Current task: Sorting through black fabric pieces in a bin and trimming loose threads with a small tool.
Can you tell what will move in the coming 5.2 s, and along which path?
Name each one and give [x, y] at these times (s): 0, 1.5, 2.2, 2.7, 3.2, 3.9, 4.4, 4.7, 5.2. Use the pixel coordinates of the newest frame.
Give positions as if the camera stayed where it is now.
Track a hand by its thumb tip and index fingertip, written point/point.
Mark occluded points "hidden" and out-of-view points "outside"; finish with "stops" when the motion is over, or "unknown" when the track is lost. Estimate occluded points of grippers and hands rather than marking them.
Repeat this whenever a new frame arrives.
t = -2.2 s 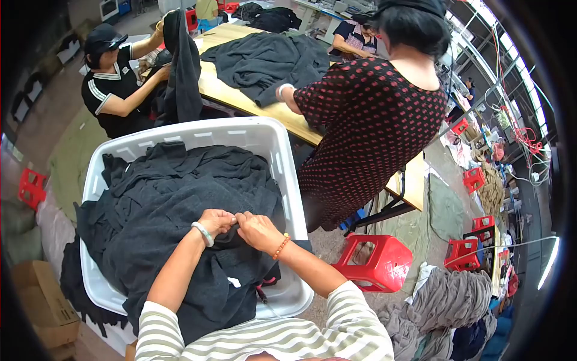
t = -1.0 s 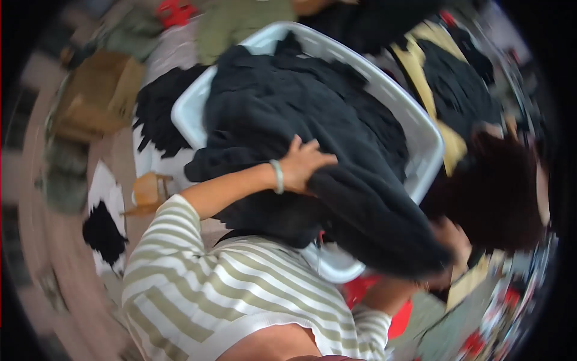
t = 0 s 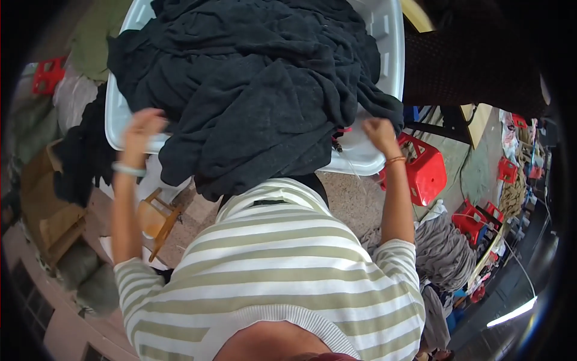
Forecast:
pink air blow gun with metal nozzle: [343, 132] [358, 125] [359, 129] [358, 129] [354, 130] [345, 132] [349, 130] [343, 135] [349, 124]
black knit cardigan: [257, 126] [237, 123] [230, 102] [222, 115] [236, 120] [230, 126] [79, 134] [107, 105] hidden
left hand: [147, 129]/[147, 116] [215, 181]/[220, 165] [176, 81]/[148, 72] [70, 36]/[88, 16] [184, 178]/[153, 155] [185, 174]/[197, 160] [91, 53]/[113, 34] [26, 169]/[33, 134] unknown
right hand: [360, 122]/[362, 122] [351, 142]/[357, 138] [354, 146]/[358, 148] [351, 146]/[354, 148] [348, 149]/[353, 148] [343, 149]/[347, 147] [343, 150]/[348, 148] [340, 154]/[345, 151] [352, 143]/[355, 136]

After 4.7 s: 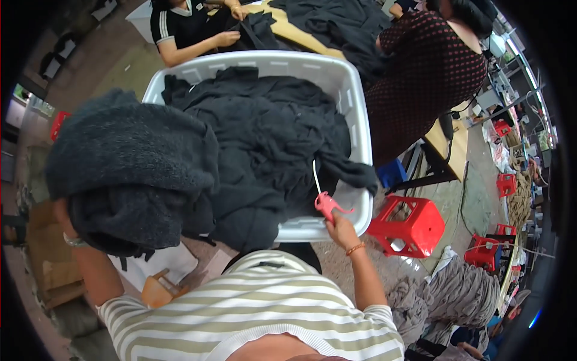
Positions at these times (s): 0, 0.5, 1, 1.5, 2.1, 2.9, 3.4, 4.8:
pink air blow gun with metal nozzle: [326, 206] [332, 195] [344, 188] [324, 174] [256, 174] [346, 93] [278, 162] hidden
black knit cardigan: [135, 171] [260, 20] [358, 23] hidden hidden hidden hidden hidden
black knit cardigan: hidden hidden [246, 183] [246, 183] [253, 191] [254, 147] [232, 207] [322, 212]
left hand: [63, 190]/[74, 169] outside [328, 67]/[323, 59] [239, 215]/[233, 198] [237, 188]/[236, 185] [192, 145]/[190, 124] [281, 229]/[265, 236] [274, 227]/[266, 206]
right hand: [326, 222]/[331, 219] [336, 211]/[339, 205] [346, 203]/[349, 200] [324, 186]/[328, 187] [252, 195]/[258, 193] [326, 115]/[329, 112] [269, 181]/[275, 174] [358, 202]/[362, 187]

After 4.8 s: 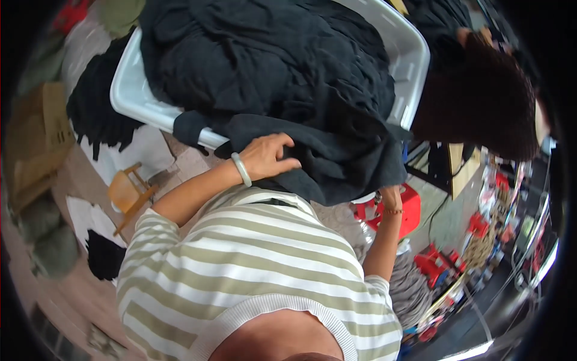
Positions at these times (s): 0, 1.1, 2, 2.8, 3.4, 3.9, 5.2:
pink air blow gun with metal nozzle: hidden [389, 152] [371, 162] [348, 129] [421, 80] [372, 120] [396, 83]
black knit cardigan: [320, 153] [272, 99] [270, 126] [262, 115] [267, 79] [259, 87] [247, 46]
left hand: [294, 169]/[291, 141] [181, 128]/[175, 116] [200, 131]/[202, 124] [219, 84]/[212, 73] outside [253, 104]/[272, 98] [215, 16]/[223, 3]
right hand: [373, 171]/[382, 159] [375, 156]/[377, 165] [358, 179]/[362, 167] [338, 145]/[350, 142] [410, 87]/[419, 93] [356, 130]/[367, 131] [387, 92]/[389, 98]

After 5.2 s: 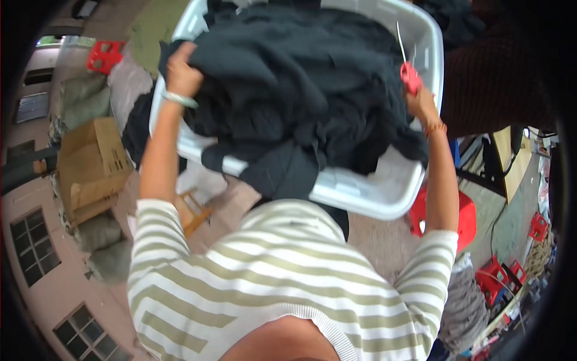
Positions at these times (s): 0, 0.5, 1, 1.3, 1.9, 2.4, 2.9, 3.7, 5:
pink air blow gun with metal nozzle: [411, 79] [377, 73] [336, 60] [318, 48] [384, 43] [454, 102] [356, 156] [338, 142] [345, 171]
black knit cardigan: [275, 72] [269, 85] [266, 66] [257, 71] [303, 53] [325, 67] [271, 81] [266, 97] [277, 104]
left hand: [206, 62]/[208, 49] [178, 65]/[182, 66] [322, 104]/[307, 77] [301, 78]/[289, 57] [244, 77]/[231, 71] [179, 59]/[190, 46] [188, 29]/[183, 24] [250, 90]/[251, 91] [307, 130]/[302, 131]
right hand: [403, 90]/[410, 97] [372, 85]/[383, 87] [348, 78]/[349, 57] [327, 61]/[333, 59] [388, 72]/[402, 64] [450, 124]/[464, 123] [350, 172]/[370, 169] [340, 147]/[345, 135] [346, 179]/[353, 171]

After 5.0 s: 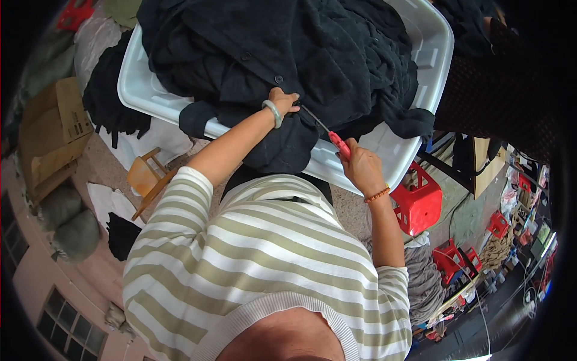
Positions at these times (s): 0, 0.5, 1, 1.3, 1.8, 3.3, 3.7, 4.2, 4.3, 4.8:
pink air blow gun with metal nozzle: [340, 145] [363, 156] [379, 150] [376, 137] [393, 63] [419, 123] [414, 119] [317, 32] [302, 22] [334, 115]
black knit cardigan: [266, 63] [269, 57] [256, 49] [254, 37] [266, 7] [410, 2] [475, 6] hidden hidden hidden
left hand: [298, 95]/[291, 95] [306, 100]/[287, 96] [314, 144]/[305, 136] [175, 39]/[162, 28] [281, 122]/[307, 104] unknown
right hand: [340, 154]/[347, 147] [366, 163]/[371, 158] [378, 158]/[380, 149] [368, 138]/[372, 128] [377, 73]/[390, 79] [408, 126]/[408, 135] [402, 125]/[407, 129] [307, 57]/[328, 44] [295, 45]/[313, 31] [336, 142]/[342, 137]

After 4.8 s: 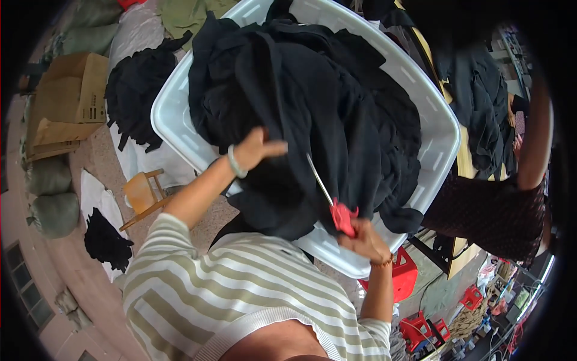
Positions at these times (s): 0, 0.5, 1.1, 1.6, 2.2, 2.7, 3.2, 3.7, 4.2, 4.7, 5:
pink air blow gun with metal nozzle: [343, 218] [378, 247] [429, 189] [393, 161] [363, 126] [346, 186] [330, 163] [336, 176] [351, 217] [360, 222] [369, 227]
black knit cardigan: [307, 135] [307, 154] [327, 154] [283, 113] [275, 113] [283, 111] [277, 107] [280, 121] [281, 130] [288, 129] [282, 129]
left hand: [284, 149]/[289, 137] [274, 148]/[268, 145] [337, 209]/[348, 119] [216, 92]/[192, 75] [233, 33]/[233, 32] [280, 123]/[276, 103] [280, 95]/[270, 89] [281, 98]/[266, 89] [308, 160]/[303, 156] [321, 167]/[311, 157] [312, 157]/[304, 151]
right hand: [338, 240]/[344, 236] [359, 264]/[363, 256] [398, 211]/[402, 212] [382, 172]/[386, 177] [358, 145]/[364, 143] [352, 196]/[357, 188] [332, 172]/[339, 169] [335, 187]/[344, 182] [354, 223]/[359, 221] [362, 227]/[364, 221] [369, 231]/[370, 224]

